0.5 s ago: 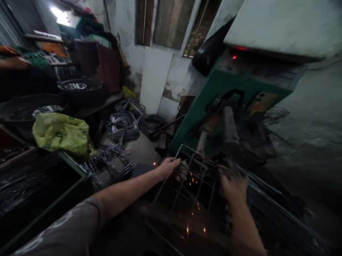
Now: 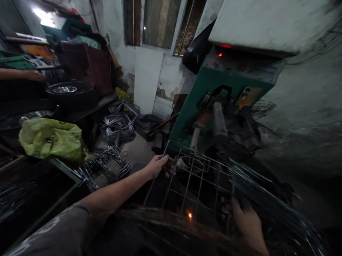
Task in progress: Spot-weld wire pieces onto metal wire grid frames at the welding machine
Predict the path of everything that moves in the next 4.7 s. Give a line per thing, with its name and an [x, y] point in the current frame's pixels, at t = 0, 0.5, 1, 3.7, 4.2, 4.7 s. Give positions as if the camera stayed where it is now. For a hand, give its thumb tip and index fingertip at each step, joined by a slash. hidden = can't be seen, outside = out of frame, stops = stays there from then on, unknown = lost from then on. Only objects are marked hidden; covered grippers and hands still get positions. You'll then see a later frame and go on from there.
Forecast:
metal wire grid frame: [190, 191] [180, 193] [173, 192] [202, 205] [197, 209] [177, 197]
left hand: [170, 155]/[171, 161] [172, 157]/[174, 154] [185, 170]/[180, 159] [159, 193]/[166, 196] [158, 191]/[165, 194] [153, 166]/[156, 164]
right hand: [229, 197]/[229, 196] [217, 195]/[214, 195] unknown

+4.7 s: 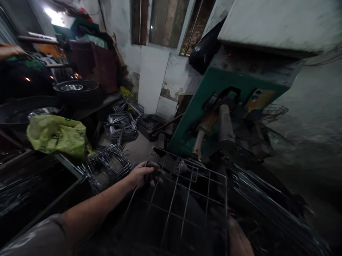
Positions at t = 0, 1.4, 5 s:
metal wire grid frame: [177, 203] [179, 191] [169, 216]
left hand: [154, 169]/[157, 166] [161, 155]/[164, 153] [151, 183]/[159, 180]
right hand: [230, 213]/[220, 211] [221, 198]/[217, 202] unknown

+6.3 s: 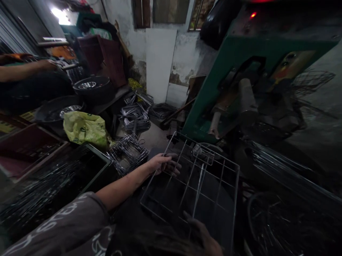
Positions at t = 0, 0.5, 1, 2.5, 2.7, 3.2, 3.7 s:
metal wire grid frame: [191, 188] [191, 187] [195, 184] [210, 167] [212, 165] stops
long metal wire piece: [199, 188] [196, 184] [196, 182] [207, 162] [209, 161] [210, 161] [212, 160]
left hand: [172, 157]/[178, 156] [172, 158]/[178, 156] [174, 157]/[181, 155] [187, 138]/[194, 137] stops
right hand: [187, 240]/[187, 216] [188, 234]/[184, 206] [188, 232]/[181, 208] [200, 201]/[195, 185] [202, 198]/[197, 183] stops

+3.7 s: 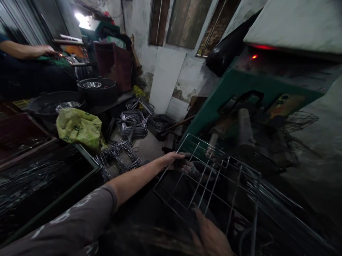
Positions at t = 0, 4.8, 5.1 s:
metal wire grid frame: [209, 189] [196, 175] [200, 176]
left hand: [186, 155]/[192, 155] [174, 170]/[173, 169] [174, 170]/[176, 170]

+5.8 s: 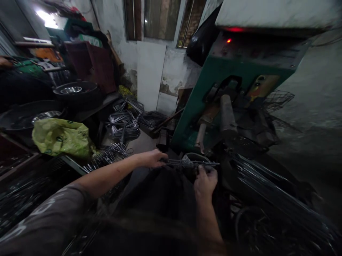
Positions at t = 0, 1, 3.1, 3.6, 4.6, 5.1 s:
metal wire grid frame: [188, 164] [190, 158] hidden hidden [209, 167] [211, 164]
small bent wire piece: [202, 169] [202, 160] hidden hidden hidden hidden
small bent wire piece: hidden hidden hidden outside [190, 167] [193, 165]
right hand: [200, 164]/[205, 168] [201, 157]/[205, 160] unknown

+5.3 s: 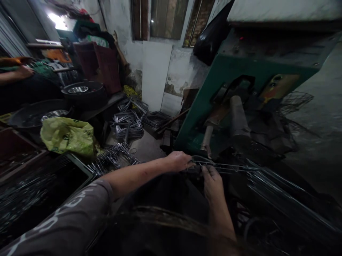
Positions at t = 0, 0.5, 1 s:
metal wire grid frame: [221, 167] [225, 161] [224, 160]
small bent wire piece: [202, 166] [205, 160] [206, 160]
left hand: [195, 165]/[188, 163] [199, 161]/[191, 161] [200, 161]/[192, 162]
right hand: [202, 166]/[199, 166] [205, 160]/[203, 161] [207, 160]/[204, 163]

